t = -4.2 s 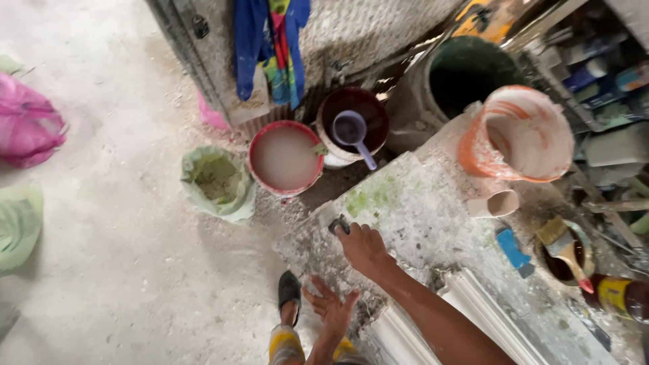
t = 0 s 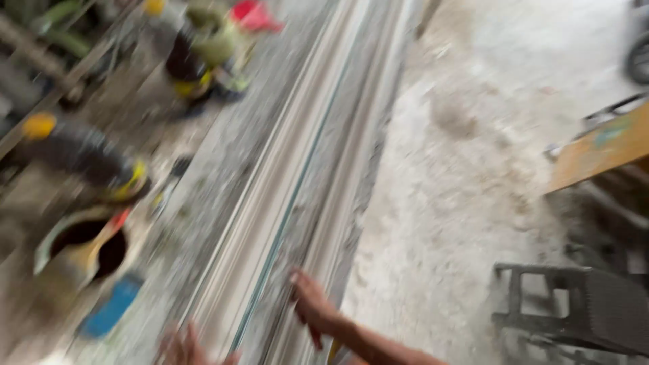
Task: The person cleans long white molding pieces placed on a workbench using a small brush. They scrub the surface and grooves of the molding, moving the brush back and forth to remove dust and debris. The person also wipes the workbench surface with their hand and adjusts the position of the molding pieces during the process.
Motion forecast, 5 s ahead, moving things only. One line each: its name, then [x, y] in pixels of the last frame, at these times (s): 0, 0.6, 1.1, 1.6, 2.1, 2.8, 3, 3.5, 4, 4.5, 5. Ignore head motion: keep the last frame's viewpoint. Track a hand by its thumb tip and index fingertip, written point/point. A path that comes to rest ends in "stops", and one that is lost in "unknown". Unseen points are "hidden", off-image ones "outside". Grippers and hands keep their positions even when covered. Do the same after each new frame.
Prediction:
metal scraper with red handle: [305, 309] outside [312, 216] [313, 222] [299, 249] [331, 165] [354, 123] [347, 133] [370, 83] [378, 63] [385, 42]
left hand: [238, 351]/[196, 326] [221, 335]/[195, 313] [223, 335]/[185, 315] [236, 261]/[194, 252] [230, 255]/[190, 249] [230, 243]/[189, 243] [228, 259]/[188, 254] [265, 133]/[225, 139] [274, 106]/[233, 112] [264, 128]/[227, 144] [279, 72]/[246, 83]
right hand: [296, 278]/[293, 271] [241, 351]/[253, 331] [304, 196]/[302, 200] [307, 199]/[308, 207] [300, 226]/[308, 219] [325, 144]/[327, 145] [348, 104]/[347, 112] [346, 116]/[351, 114] [365, 64]/[362, 75] [373, 44]/[373, 53] [383, 23]/[385, 27]

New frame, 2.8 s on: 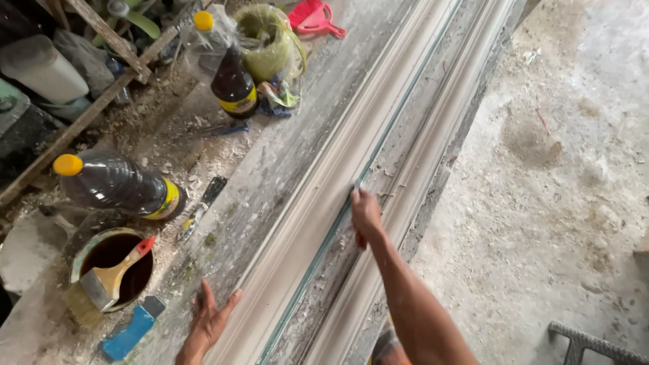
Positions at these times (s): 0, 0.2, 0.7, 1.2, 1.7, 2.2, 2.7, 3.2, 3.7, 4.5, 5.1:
metal scraper with red handle: [358, 215] [392, 168] [382, 179] [419, 123] [432, 94] [445, 66] [473, 21] [480, 16] outside outside outside
left hand: [239, 294]/[201, 282] [238, 300]/[201, 286] [288, 180]/[246, 178] [301, 150]/[258, 148] [289, 167]/[250, 177] [314, 100]/[277, 110] [362, 70]/[318, 77] [354, 64]/[314, 76] unknown
right hand: [355, 191]/[358, 191] [388, 145]/[385, 153] [384, 159]/[391, 155] [415, 101]/[410, 111] [429, 72]/[427, 80] [446, 44]/[447, 47] [468, 3]/[460, 15] outside/[471, 3] outside outside outside

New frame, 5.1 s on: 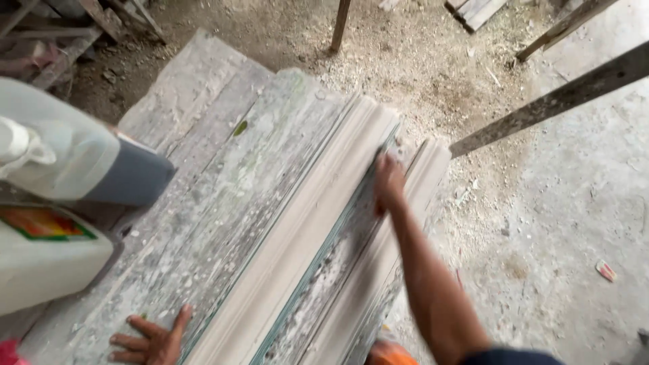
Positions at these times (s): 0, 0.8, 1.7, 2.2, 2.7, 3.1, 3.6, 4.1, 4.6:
metal scraper with red handle: [380, 181] [333, 264] [431, 153] [420, 230] [342, 298] [302, 332] [363, 253] [425, 189] [415, 191]
left hand: [185, 309]/[131, 324] [266, 304]/[238, 284] [277, 301]/[251, 277] [279, 304]/[251, 286] outside outside outside outside outside
right hand: [379, 160]/[380, 161] [335, 233]/[344, 222] [424, 140]/[420, 146] [426, 234]/[414, 223] [325, 316]/[318, 305] [294, 351]/[289, 342] [358, 262]/[360, 253] [414, 195]/[424, 189] [403, 199]/[422, 195]

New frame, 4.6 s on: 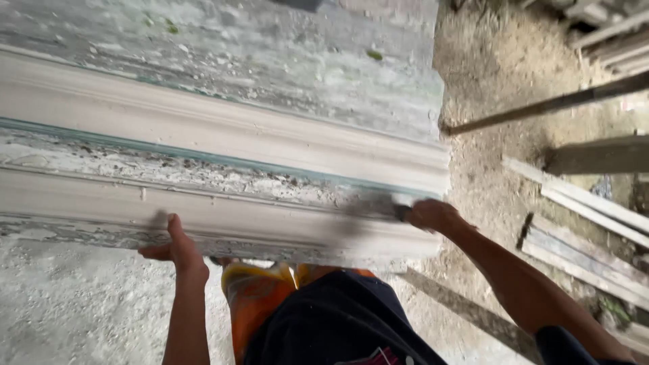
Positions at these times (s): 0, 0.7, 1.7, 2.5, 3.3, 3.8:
metal scraper with red handle: [424, 217] [328, 197] [473, 220] [422, 238] [381, 236] [334, 202]
left hand: [175, 213]/[143, 249] [182, 225]/[158, 258] [181, 235]/[160, 269] [189, 234]/[145, 264] [239, 238]/[204, 226] [308, 229]/[319, 208]
right hand: [410, 213]/[425, 224] [317, 206]/[312, 194] [453, 208]/[463, 222] [410, 213]/[409, 215] [382, 211]/[386, 207] [329, 203]/[339, 197]

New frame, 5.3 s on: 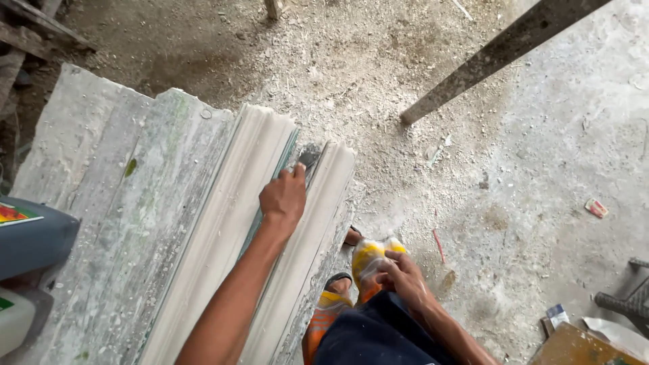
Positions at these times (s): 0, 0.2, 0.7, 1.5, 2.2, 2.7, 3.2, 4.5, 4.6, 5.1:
metal scraper with red handle: [302, 166] [270, 226] [263, 235] [338, 150] [369, 145] [351, 193] [368, 101] [263, 273] [260, 286] [231, 353]
left hand: [294, 191]/[294, 174] [264, 236]/[269, 215] [263, 246]/[261, 227] [340, 252]/[310, 227] [312, 325]/[293, 324] [289, 320]/[285, 351] [275, 310]/[296, 325] [294, 294]/[319, 296] [293, 286]/[318, 291] [281, 321]/[303, 326]
right hand: [386, 267]/[386, 257] [395, 267]/[392, 263] [399, 265]/[397, 259] [331, 147]/[333, 151] [363, 142]/[365, 148] [341, 198]/[342, 193] [358, 124]/[369, 117] [273, 279]/[265, 291] [270, 294]/[262, 303] [244, 362]/[244, 359]

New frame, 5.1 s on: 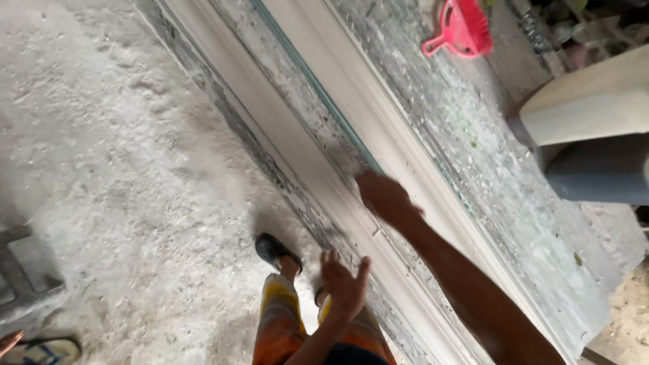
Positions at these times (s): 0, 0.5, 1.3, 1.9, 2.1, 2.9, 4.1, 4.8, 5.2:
metal scraper with red handle: [385, 194] [347, 146] [388, 180] [373, 154] [366, 156] [301, 39] outside outside outside
left hand: [367, 257]/[325, 246] [290, 135]/[251, 142] [288, 112]/[250, 129] [290, 109]/[254, 130] [292, 107]/[256, 129] [256, 93]/[217, 105] outside outside outside
right hand: [365, 193]/[358, 184] [333, 141]/[334, 139] [372, 173]/[367, 158] [354, 140]/[350, 143] [350, 145]/[349, 144] [281, 26]/[284, 23] outside outside outside

